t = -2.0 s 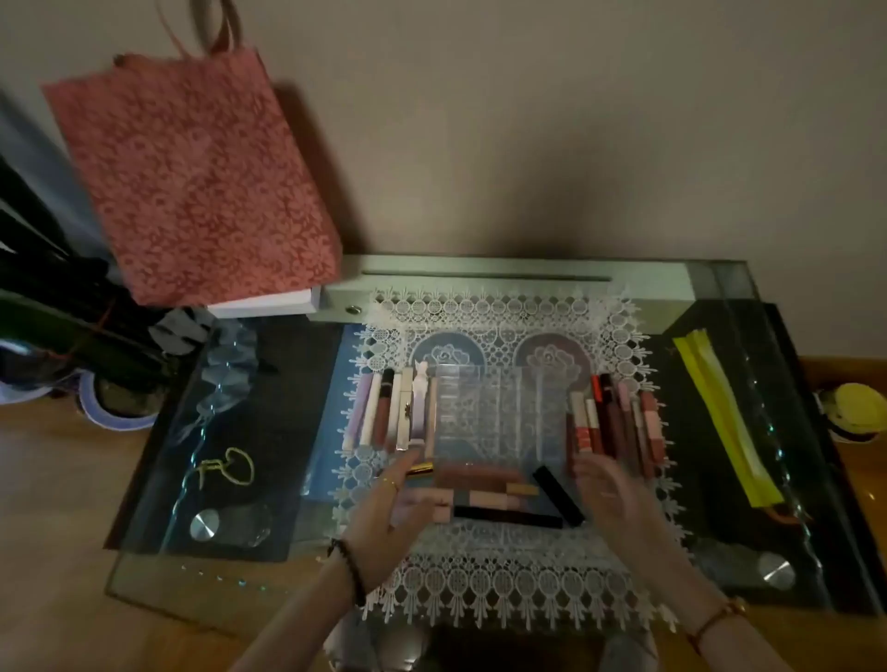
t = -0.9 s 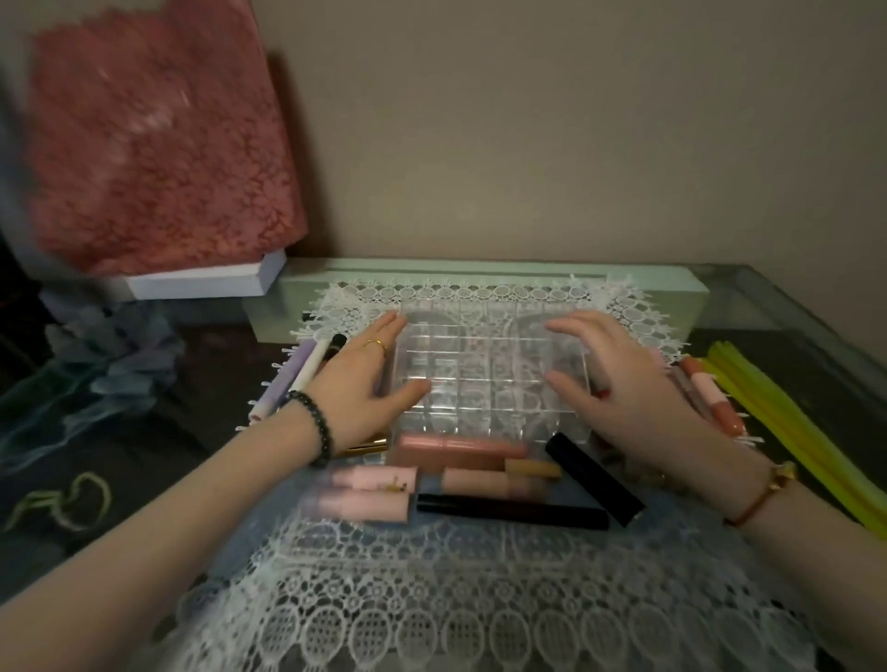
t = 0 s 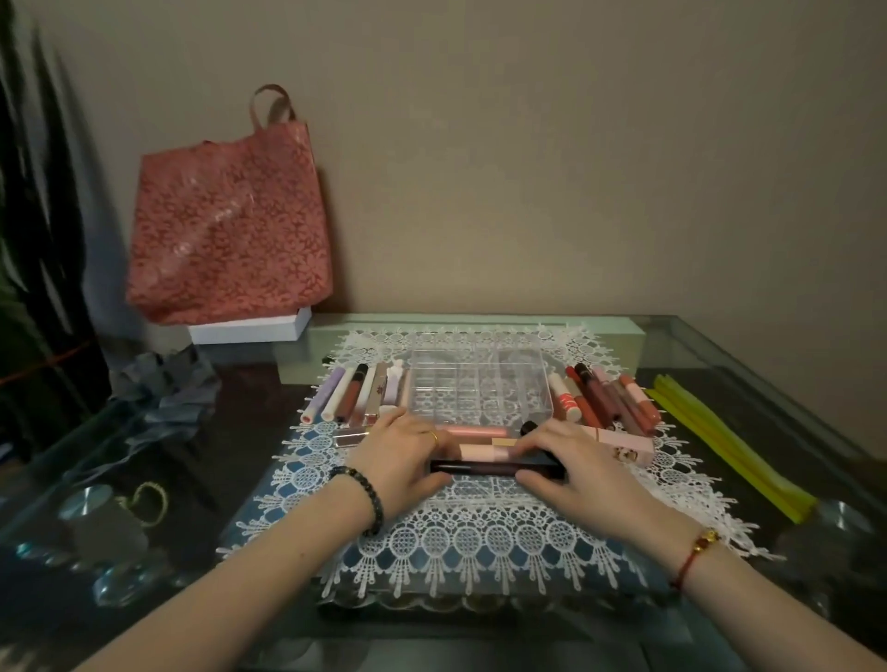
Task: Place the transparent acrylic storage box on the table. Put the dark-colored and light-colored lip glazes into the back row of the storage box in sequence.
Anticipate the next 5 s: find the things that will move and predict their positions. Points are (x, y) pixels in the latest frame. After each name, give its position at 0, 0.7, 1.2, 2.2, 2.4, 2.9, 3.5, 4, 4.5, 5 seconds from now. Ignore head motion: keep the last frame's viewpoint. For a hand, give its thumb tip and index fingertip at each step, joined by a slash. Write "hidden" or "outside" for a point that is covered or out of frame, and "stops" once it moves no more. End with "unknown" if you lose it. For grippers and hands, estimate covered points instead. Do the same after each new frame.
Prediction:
dark lip glaze with black cap: (495, 468) (504, 424) (521, 283) (528, 319) stops
left hand: (466, 467)/(466, 446) (465, 408)/(480, 384) (528, 273)/(524, 243) (538, 321)/(537, 306) (536, 325)/(535, 311) (536, 327)/(535, 313) (519, 318)/(513, 301) (470, 365)/(470, 344) (453, 440)/(462, 427) (451, 443)/(467, 428)
right hand: (510, 473)/(502, 453) (512, 439)/(498, 405) (521, 305)/(514, 287) (525, 285)/(525, 269) (526, 285)/(526, 269) (529, 291)/(528, 271) (562, 283)/(564, 258) (531, 349)/(525, 320) (516, 440)/(501, 415) (509, 449)/(496, 437)

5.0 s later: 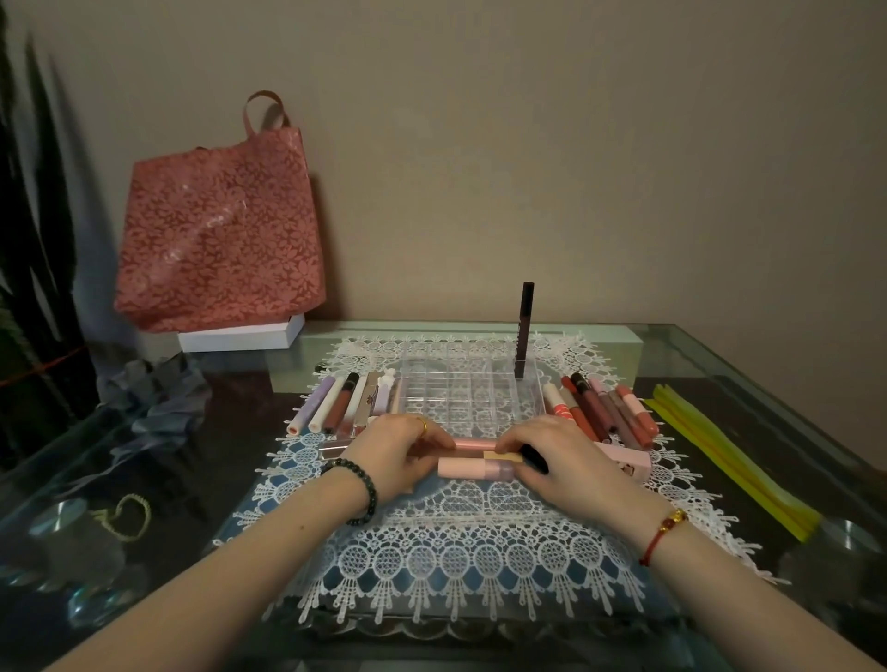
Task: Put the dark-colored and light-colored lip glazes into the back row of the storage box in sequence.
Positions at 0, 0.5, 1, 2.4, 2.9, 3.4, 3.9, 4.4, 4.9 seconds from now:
nude lip glaze with beige cap: (467, 454) (468, 439) (491, 352) (501, 326) stops
left hand: (441, 456)/(457, 440) (445, 449)/(458, 425) (475, 385)/(485, 363) (509, 340)/(503, 328) (510, 340)/(504, 327) (495, 331)/(492, 311) (499, 329)/(500, 314) (563, 388)/(566, 370) (550, 380)/(557, 363)
right hand: (500, 463)/(487, 449) (508, 432)/(492, 420) (516, 321)/(504, 296) (498, 287)/(490, 272) (498, 291)/(492, 272) (513, 281)/(508, 263) (582, 288)/(578, 272) (601, 353)/(595, 338) (563, 373)/(566, 366)

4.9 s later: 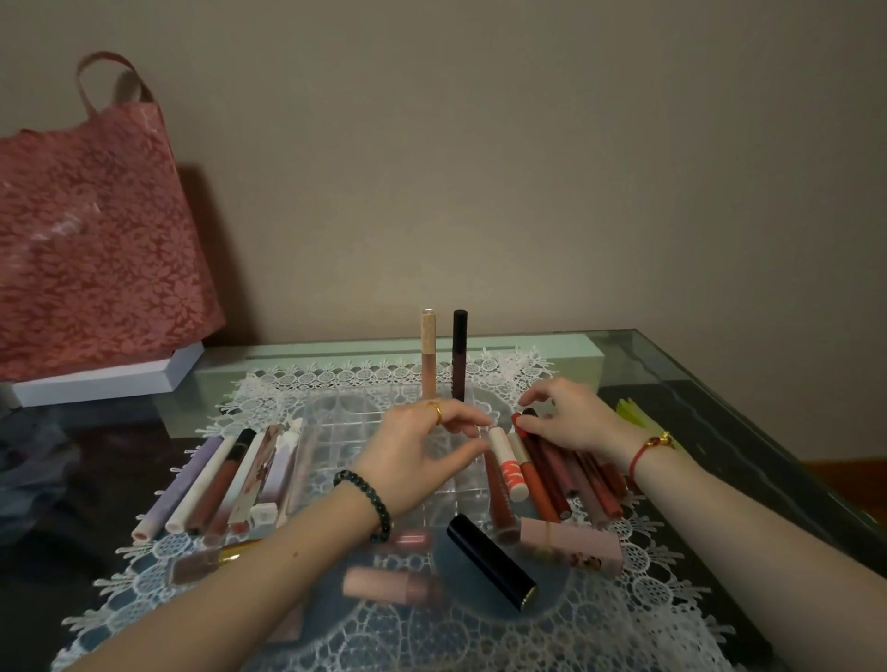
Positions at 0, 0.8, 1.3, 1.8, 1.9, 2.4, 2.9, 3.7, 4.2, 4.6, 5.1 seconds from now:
red lip glaze tube: (541, 464) (544, 446) (467, 372) (394, 335) (388, 325) (394, 341) (398, 369) stops
left hand: (490, 444)/(498, 421) (442, 428)/(445, 406) (456, 420)/(452, 378) (416, 377)/(410, 358) (413, 365)/(402, 350) (415, 361)/(403, 350) (416, 384)/(406, 374) (389, 377)/(383, 352) (278, 388)/(270, 360) (221, 442)/(214, 405) (236, 521)/(236, 450)
right hand: (513, 412)/(516, 400) (502, 378)/(510, 386) (462, 292)/(459, 291) (392, 273)/(389, 255) (381, 266)/(382, 246) (387, 289)/(381, 273) (388, 321)/(382, 308) (388, 320)/(385, 291) (383, 316)/(379, 276) (309, 360)/(299, 328) (251, 417)/(248, 385)

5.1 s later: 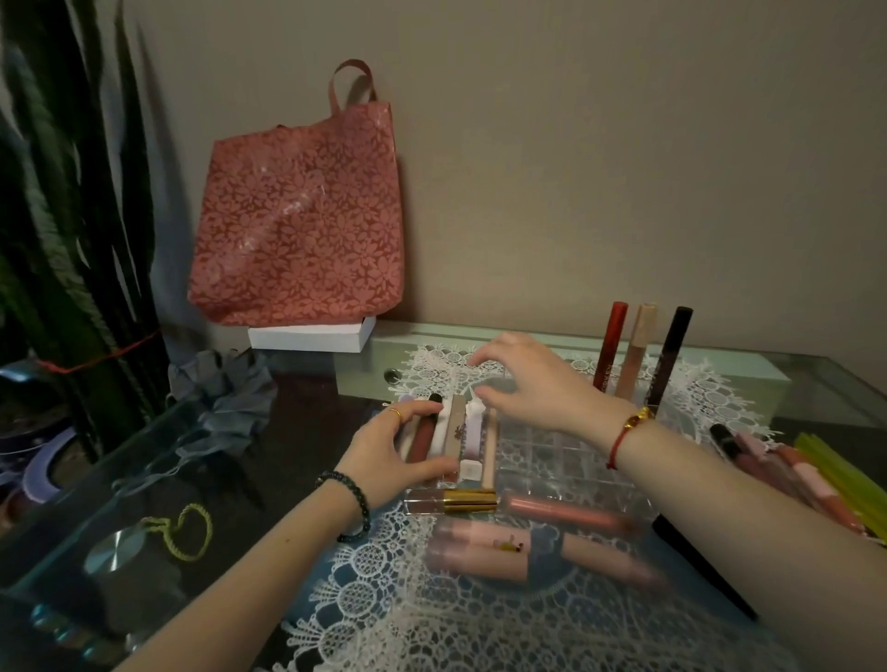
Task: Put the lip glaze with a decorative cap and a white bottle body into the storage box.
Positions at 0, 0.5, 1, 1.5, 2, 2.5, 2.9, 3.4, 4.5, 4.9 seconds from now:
patterned lip glaze with silver cap: (453, 436) (452, 444) (453, 423) (492, 349) (583, 298) (588, 332) (585, 353) stops
left hand: (466, 470)/(450, 409) (465, 481)/(458, 418) (469, 485)/(451, 399) (499, 402)/(491, 360) (578, 328)/(571, 306) (589, 354)/(575, 340) (587, 371)/(575, 357) (587, 377)/(575, 358) (515, 384)/(504, 350) (500, 419)/(486, 377)
right hand: (467, 382)/(460, 354) (443, 394)/(458, 391) (437, 363)/(446, 363) (476, 295)/(485, 278) (575, 244)/(574, 228) (573, 293)/(570, 276) (571, 317)/(568, 300) (572, 323)/(567, 307) (722, 314)/(712, 280) (775, 402)/(770, 378)

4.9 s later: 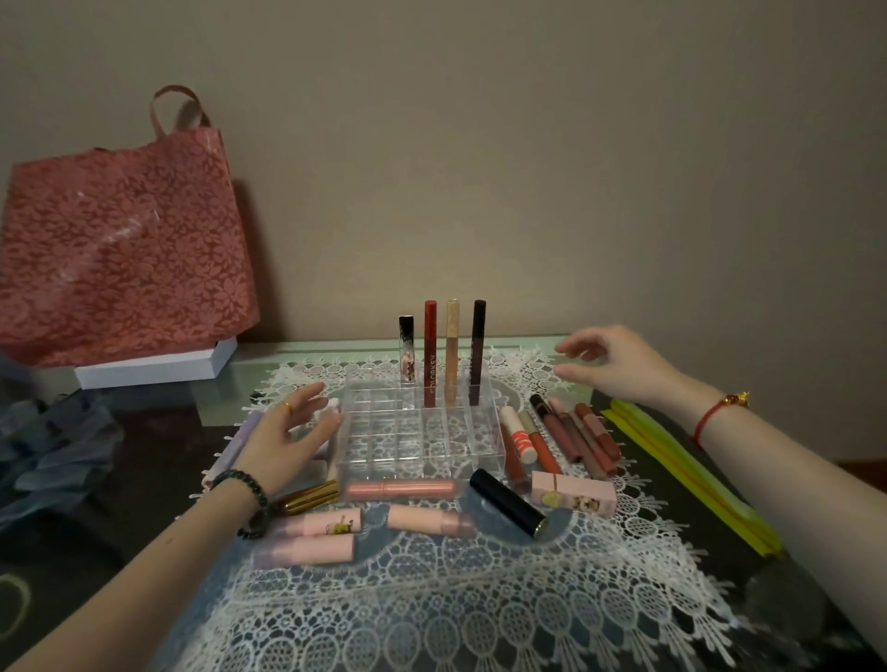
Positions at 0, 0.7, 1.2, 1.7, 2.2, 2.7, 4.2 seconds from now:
mauve lip glaze with ornate pink cap: (575, 436) (578, 440) (578, 426) (545, 366) (421, 339) (374, 299) (377, 351)
left hand: (340, 417)/(329, 382) (352, 427)/(347, 393) (351, 431)/(347, 394) (391, 392)/(389, 361) (443, 378)/(446, 365) (397, 328)/(393, 314) (396, 364)/(384, 355)
right hand: (549, 368)/(550, 350) (544, 396)/(557, 411) (543, 375)/(562, 403) (539, 323)/(531, 331) (427, 293)/(411, 289) (372, 240)/(371, 232) (367, 313)/(366, 303)

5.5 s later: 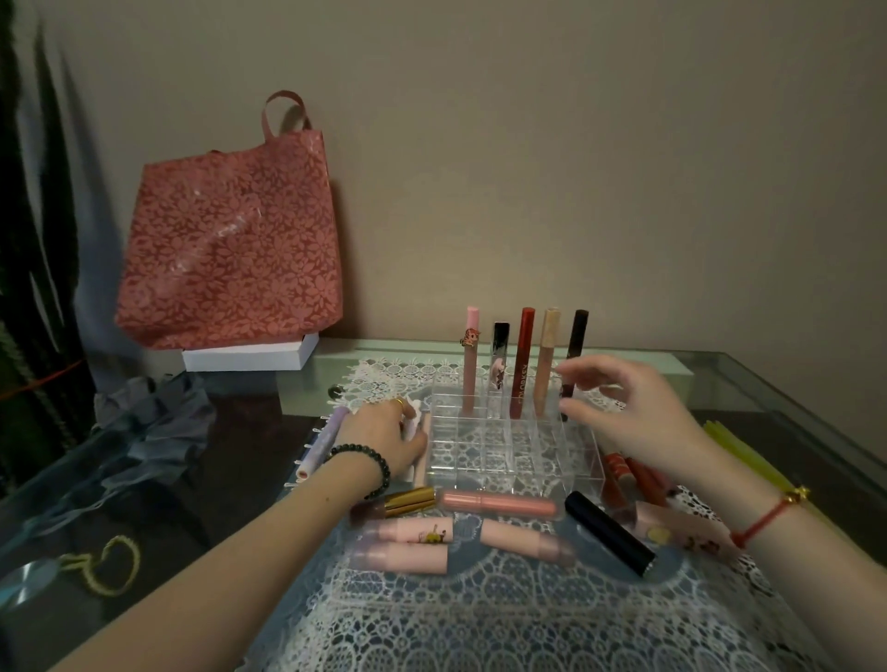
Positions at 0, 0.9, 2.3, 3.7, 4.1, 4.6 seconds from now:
white lip glaze with figurine cap: (412, 421) (406, 353) (444, 332) (441, 365) stops
left hand: (423, 421)/(413, 406) (398, 359)/(400, 334) (456, 340)/(448, 314) (402, 349)/(398, 324) (379, 404)/(375, 393) (386, 427)/(375, 423)
right hand: (553, 400)/(548, 366) (527, 370)/(517, 336) (437, 290)/(432, 275) (440, 308)/(431, 282) (478, 368)/(467, 335) (508, 432)/(499, 407)

